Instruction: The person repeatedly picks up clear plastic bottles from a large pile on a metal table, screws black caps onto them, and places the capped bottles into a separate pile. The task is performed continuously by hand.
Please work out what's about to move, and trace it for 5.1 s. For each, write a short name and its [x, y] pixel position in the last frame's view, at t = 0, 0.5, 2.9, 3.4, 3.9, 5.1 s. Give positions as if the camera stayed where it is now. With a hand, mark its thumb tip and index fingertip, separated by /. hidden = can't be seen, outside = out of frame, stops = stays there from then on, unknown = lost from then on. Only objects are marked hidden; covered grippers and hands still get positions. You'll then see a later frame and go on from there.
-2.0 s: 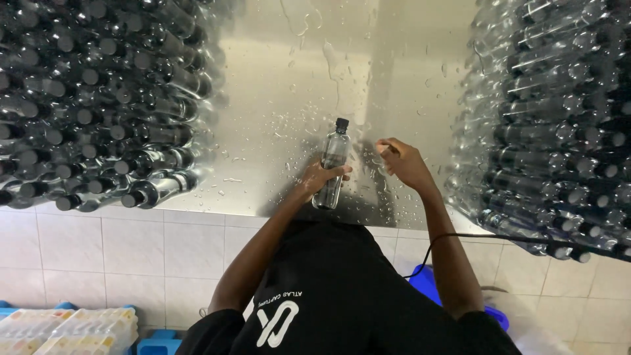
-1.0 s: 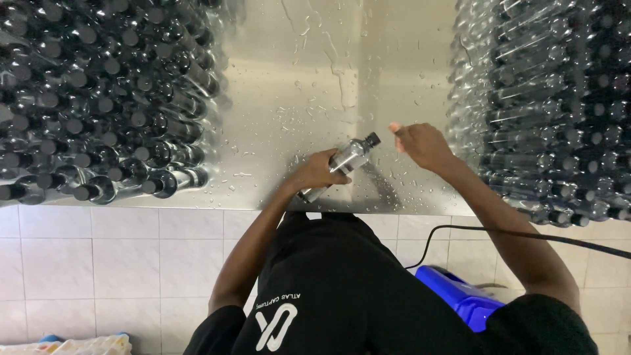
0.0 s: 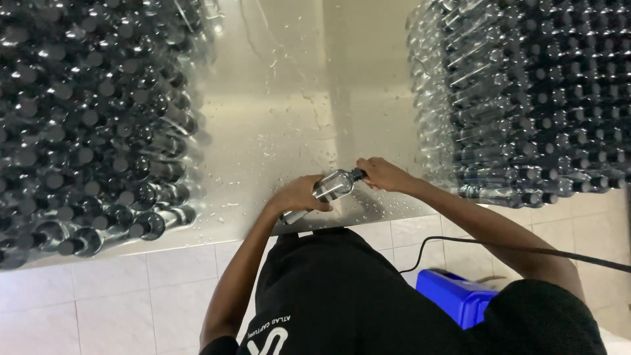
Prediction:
clear bottle with black cap: hidden hidden hidden hidden outside [306, 174]
left hand: [333, 206]/[330, 191] [348, 212]/[345, 207] [326, 160]/[308, 146] [287, 182]/[285, 187] [261, 179]/[249, 172] [320, 166]/[318, 166]
right hand: [354, 159]/[369, 182] [373, 171]/[372, 178] unknown

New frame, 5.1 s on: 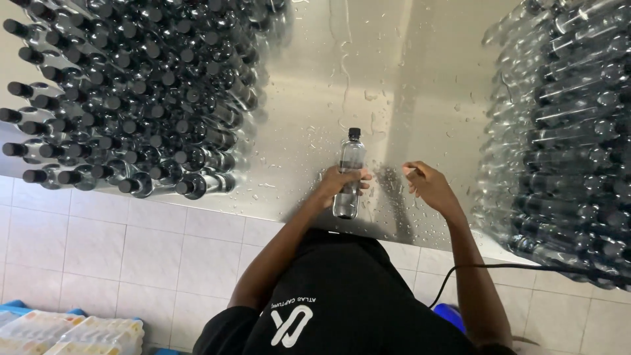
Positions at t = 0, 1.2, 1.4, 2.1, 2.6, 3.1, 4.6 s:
clear bottle with black cap: [349, 175] [357, 197] [357, 205] [369, 194] [332, 212] [294, 211] [538, 14]
left hand: [364, 171]/[363, 170] [372, 213]/[372, 200] [371, 220]/[372, 211] [384, 210]/[391, 192] [335, 218]/[355, 217] [307, 227]/[313, 217] [350, 206]/[336, 183]
right hand: [405, 169]/[405, 166] [396, 163]/[407, 174] [398, 198]/[403, 180] [415, 167]/[413, 183] [370, 197]/[380, 178] [331, 160]/[348, 174] outside

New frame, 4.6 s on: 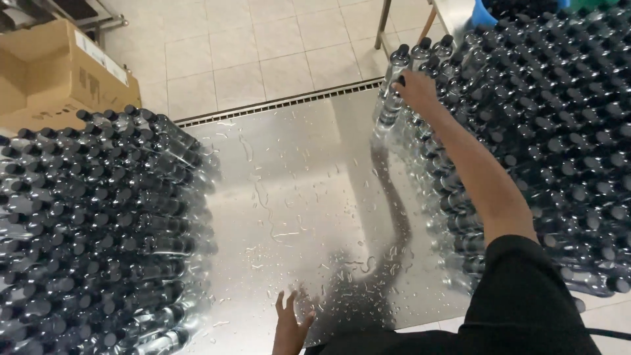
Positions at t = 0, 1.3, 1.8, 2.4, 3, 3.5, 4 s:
clear bottle with black cap: [156, 347] [156, 347] [156, 347] outside [271, 292] [293, 291] [301, 301]
left hand: [314, 312]/[295, 293] [288, 271]/[299, 260] [242, 343]/[236, 332] outside [280, 298]/[281, 288] [304, 299]/[304, 289] [309, 325]/[307, 300]
right hand: [391, 83]/[402, 83] [331, 243]/[336, 219] [213, 322]/[217, 302] outside/[161, 351] [310, 284]/[318, 281] [312, 267]/[319, 253] [327, 270]/[344, 271]

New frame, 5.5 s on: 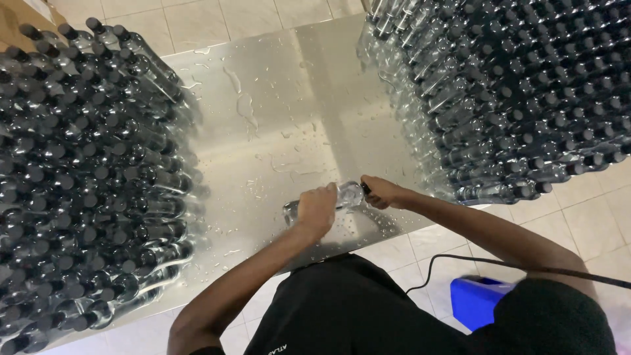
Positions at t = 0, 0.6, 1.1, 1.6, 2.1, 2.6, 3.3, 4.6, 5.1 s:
clear bottle with black cap: [327, 200] [349, 153] [380, 79] [399, 27] hidden hidden hidden hidden hidden
clear bottle with black cap: [159, 257] [159, 257] [159, 257] [159, 257] [159, 257] [159, 257] [178, 266] [287, 212] [282, 212]
left hand: [328, 206]/[328, 191] [350, 166]/[350, 147] [344, 151]/[323, 118] [296, 245]/[273, 233] [288, 250]/[268, 234] [209, 277]/[194, 271] [211, 278]/[164, 282] [296, 208]/[297, 206] [299, 219]/[292, 208]
right hand: [362, 195]/[364, 195] [383, 138]/[383, 138] [386, 66]/[393, 61] [403, 4]/outside [395, 22]/[403, 0] [260, 196]/[242, 189] [178, 276]/[168, 264] [338, 200]/[336, 199] [312, 192]/[311, 187]

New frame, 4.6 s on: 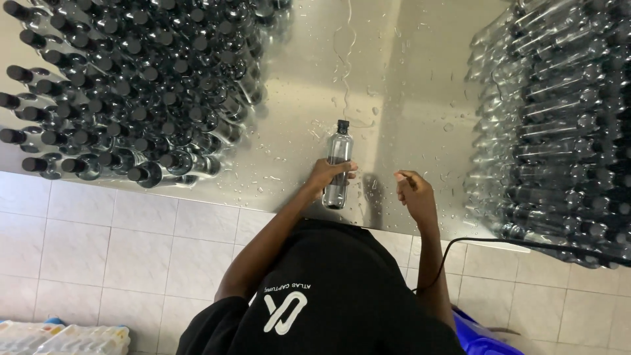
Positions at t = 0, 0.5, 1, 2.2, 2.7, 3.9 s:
clear bottle with black cap: [338, 166] [337, 164] [327, 163] [320, 193] [344, 191] [379, 187]
left hand: [353, 166]/[351, 165] [354, 178]/[350, 164] [338, 189]/[331, 164] [322, 211]/[330, 205] [352, 211]/[349, 197] [391, 207]/[384, 187]
right hand: [400, 177]/[396, 175] [384, 157]/[382, 153] [346, 160]/[340, 134] [355, 178]/[357, 165] [385, 173]/[391, 184] [425, 170]/[429, 190]

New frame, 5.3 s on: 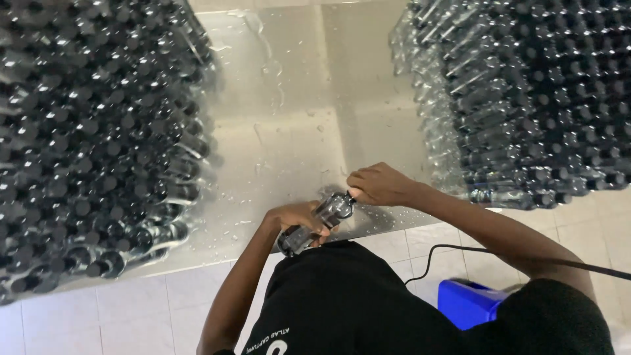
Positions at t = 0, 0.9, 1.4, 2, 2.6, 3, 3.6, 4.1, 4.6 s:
clear bottle with black cap: [317, 223] [371, 175] [418, 96] [441, 42] hidden hidden hidden hidden hidden
clear bottle with black cap: hidden hidden hidden hidden hidden [169, 142] [239, 184] [289, 195] [308, 191]
left hand: [330, 236]/[331, 234] [372, 179]/[379, 169] [408, 140]/[393, 95] [322, 224]/[301, 210] [286, 231]/[266, 214] [245, 228]/[218, 212] [269, 193]/[238, 161] [303, 191]/[298, 181] [320, 193]/[317, 179]
right hand: [350, 195]/[355, 187] [396, 179]/[409, 189] [431, 79]/[435, 78] [450, 21]/[457, 14] [367, 71]/[372, 53] [159, 139]/[155, 118] [215, 167]/[227, 158] [351, 175]/[362, 171] [338, 163]/[339, 153]

